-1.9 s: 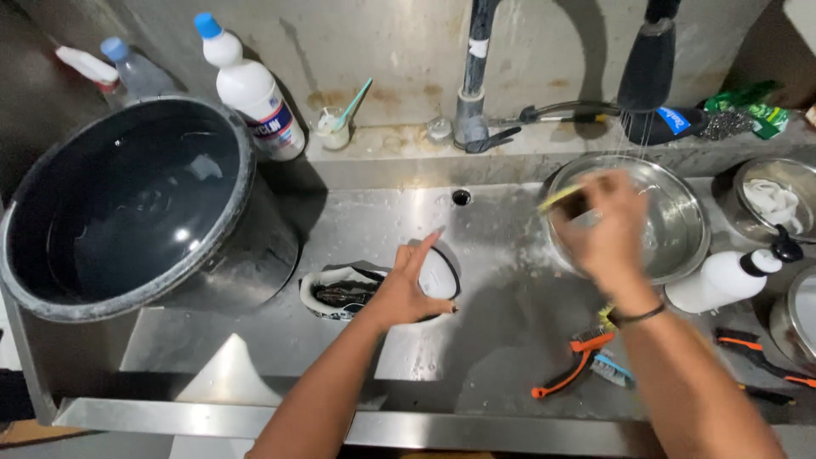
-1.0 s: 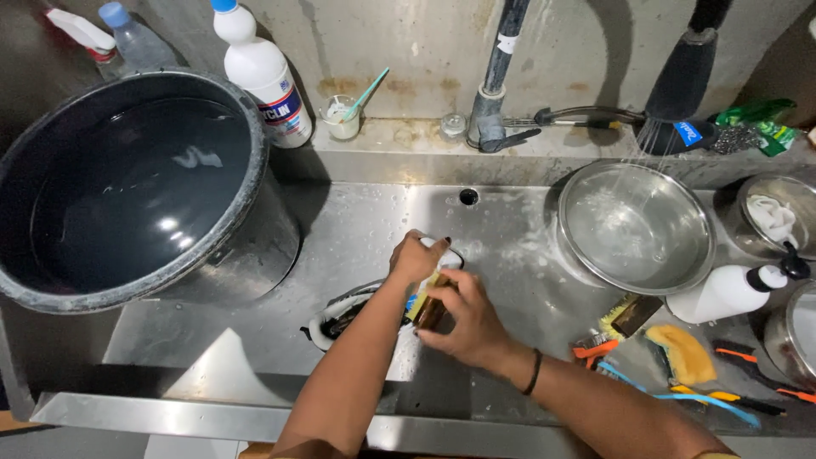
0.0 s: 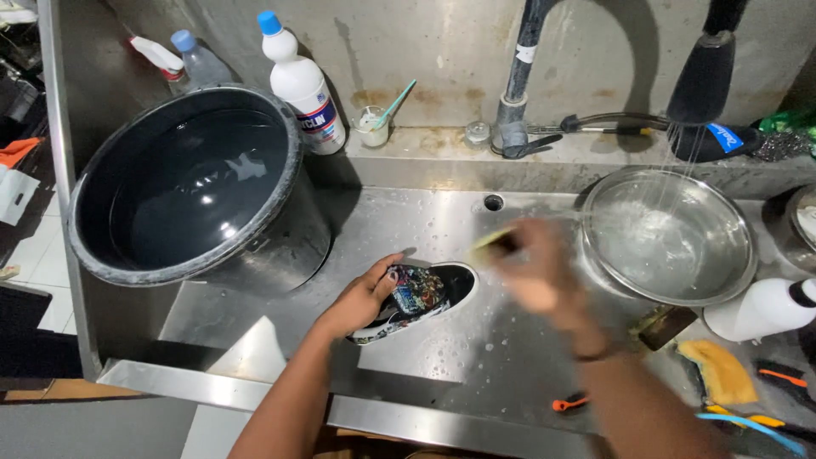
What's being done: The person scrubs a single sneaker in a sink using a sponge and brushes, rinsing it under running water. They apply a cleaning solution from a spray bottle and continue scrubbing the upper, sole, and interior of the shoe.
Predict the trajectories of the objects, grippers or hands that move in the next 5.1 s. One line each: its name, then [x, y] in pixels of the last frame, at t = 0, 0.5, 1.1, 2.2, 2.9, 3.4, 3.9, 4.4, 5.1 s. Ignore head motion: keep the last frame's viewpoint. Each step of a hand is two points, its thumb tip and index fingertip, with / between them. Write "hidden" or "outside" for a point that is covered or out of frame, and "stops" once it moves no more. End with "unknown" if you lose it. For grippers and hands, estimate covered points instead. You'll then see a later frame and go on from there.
black patterned sneaker with white sole: [411, 301] [397, 303] [425, 295] [453, 273] [437, 284] [443, 279] [451, 280] [449, 287] [439, 300]
wooden scrub brush with yellow bristles: [497, 244] [440, 276] [532, 315] [613, 215] [485, 298] [487, 309] [501, 289] [525, 287] [507, 284]
left hand: [389, 277]/[399, 257] [382, 285]/[398, 260] [405, 270]/[417, 250] [436, 266]/[437, 227] [439, 273]/[440, 246] [442, 270]/[435, 247] [445, 273]/[434, 255] [442, 283]/[445, 253] [449, 289]/[445, 251]
right hand: [488, 255]/[506, 240] [431, 276]/[442, 263] [525, 331]/[525, 285] [595, 234]/[616, 207] [482, 314]/[487, 267] [481, 327]/[480, 289] [487, 315]/[497, 282] [519, 318]/[525, 273] [488, 306]/[496, 275]

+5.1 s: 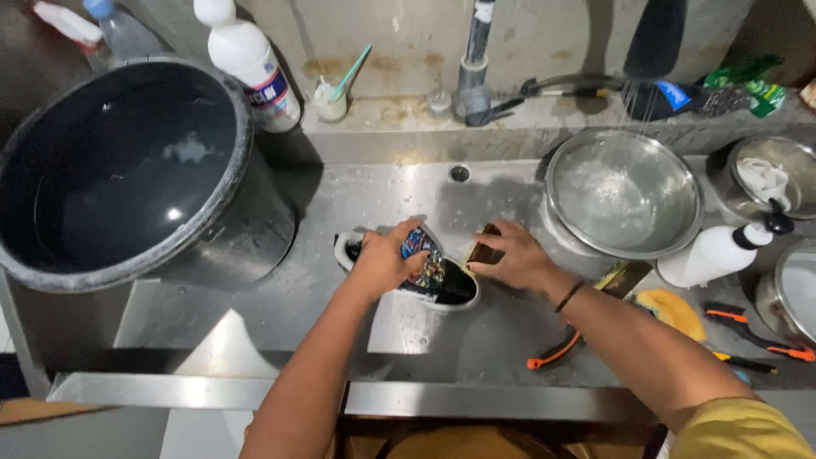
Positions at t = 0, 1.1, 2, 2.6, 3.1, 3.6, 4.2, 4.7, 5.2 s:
black patterned sneaker with white sole: [418, 270] [413, 278] [413, 275] [439, 286] [439, 291] stops
wooden scrub brush with yellow bristles: [483, 249] [476, 253] [459, 293] [590, 191] [620, 195] [453, 237] [450, 214] [444, 305] [473, 198]
left hand: [427, 258]/[420, 221] [419, 272]/[418, 233] [423, 252]/[409, 247] [437, 256]/[427, 246] [449, 254]/[439, 227] [412, 261]/[428, 240] [434, 276]/[448, 241] [431, 274]/[443, 238] [438, 274]/[448, 235]
right hand: [466, 272]/[472, 240] [458, 277]/[462, 249] [459, 290]/[460, 273] [566, 210]/[584, 183] [599, 202]/[617, 180] [447, 255]/[450, 244] [445, 220]/[453, 221] [452, 244]/[456, 250] [454, 240]/[461, 224]

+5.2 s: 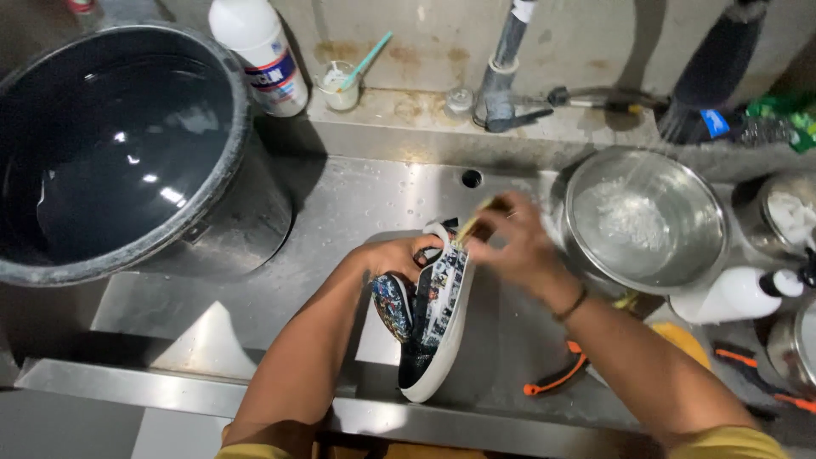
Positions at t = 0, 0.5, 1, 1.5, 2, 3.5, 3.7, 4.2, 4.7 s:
black patterned sneaker with white sole: [428, 310] [429, 312] [434, 316] [428, 314] [427, 303] [479, 300] [478, 297] [468, 282] [447, 287]
wooden scrub brush with yellow bristles: [482, 221] [620, 225] [480, 217] [456, 239] [427, 331] [532, 236] [553, 209] [525, 252] [529, 244]
left hand: [435, 293]/[450, 252] [426, 277]/[442, 256] [431, 301]/[449, 251] [433, 297]/[448, 249] [430, 290]/[448, 253] [473, 300]/[482, 271] [505, 294]/[484, 270] [511, 309]/[496, 264] [475, 331]/[476, 295]
right hand: [457, 262]/[467, 246] [600, 224]/[626, 210] [476, 221]/[485, 204] [471, 232]/[480, 207] [435, 301]/[437, 301] [534, 239]/[538, 213] [558, 207]/[549, 197] [522, 271]/[528, 246] [500, 261]/[517, 230]

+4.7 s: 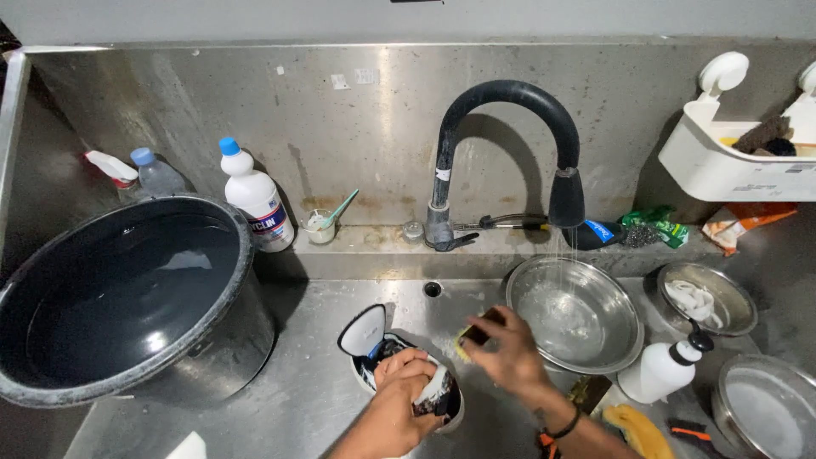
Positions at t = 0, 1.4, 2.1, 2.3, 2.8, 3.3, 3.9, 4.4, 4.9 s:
black patterned sneaker with white sole: [414, 380] [425, 380] [420, 344] [414, 347] [403, 334] [403, 355] [385, 350] [396, 329] [399, 340]
wooden scrub brush with yellow bristles: [479, 331] [476, 343] [481, 299] [446, 328] [418, 336] [417, 312] [527, 303] [415, 331] [427, 328]
left hand: [444, 419]/[440, 383] [449, 399]/[442, 383] [442, 342]/[427, 330] [401, 318]/[412, 324] [388, 308]/[400, 320] [389, 310]/[401, 320] [358, 313]/[387, 334] [387, 320]/[420, 310] [385, 337]/[414, 328]
right hand: [458, 351]/[467, 321] [466, 371]/[472, 336] [476, 328]/[484, 280] [442, 361]/[436, 298] [436, 420]/[412, 392] [415, 369]/[412, 322] [508, 309]/[530, 296] [419, 340]/[428, 315] [434, 341]/[446, 310]

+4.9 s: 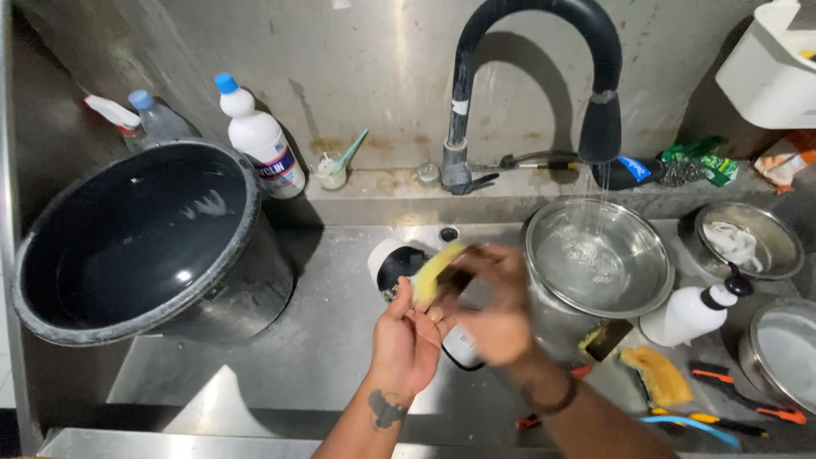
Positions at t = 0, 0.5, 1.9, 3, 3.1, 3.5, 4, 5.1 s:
black patterned sneaker with white sole: [414, 283] [422, 286] [422, 290] [393, 348] [402, 349] [405, 335] [396, 340] [412, 337]
wooden scrub brush with yellow bristles: [442, 272] [463, 253] [579, 241] [417, 328] [439, 298] [557, 257] [427, 317] [574, 255]
left hand: [400, 280]/[429, 271] [411, 286]/[439, 291] [412, 264]/[409, 287] [383, 345]/[396, 340] [379, 345]/[383, 344] [373, 312]/[367, 335] [380, 326]/[371, 346] [375, 340]/[363, 345]
right hand: [450, 285]/[462, 254] [458, 276]/[470, 248] [550, 259]/[569, 242] [422, 323]/[415, 302] [426, 299]/[431, 278] [538, 254]/[561, 244] [434, 310]/[436, 292] [554, 245]/[578, 233]

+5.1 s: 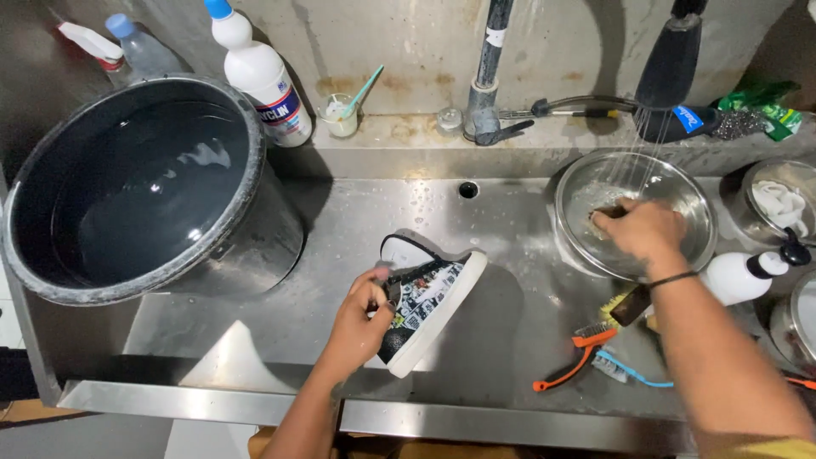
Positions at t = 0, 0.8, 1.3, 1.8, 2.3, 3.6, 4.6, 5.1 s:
black patterned sneaker with white sole: [428, 303] [436, 322] [422, 333] [431, 322] [419, 324] [424, 326] [422, 321] [411, 341]
wooden scrub brush with yellow bristles: [607, 218] [495, 246] [436, 305] [588, 220] [435, 306] [460, 265] [559, 215] [429, 307]
left hand: [388, 306]/[376, 311] [394, 321]/[410, 302] [391, 319]/[407, 296] [391, 319]/[410, 296] [403, 317]/[412, 292] [389, 319]/[406, 287] [380, 329]/[398, 300] [384, 329]/[399, 291]
right hand: [586, 207]/[612, 193] [471, 254]/[481, 244] [439, 310]/[437, 285] [576, 232]/[597, 210] [437, 296]/[441, 289] [456, 275]/[463, 253] [551, 224]/[560, 202] [433, 319]/[434, 293]

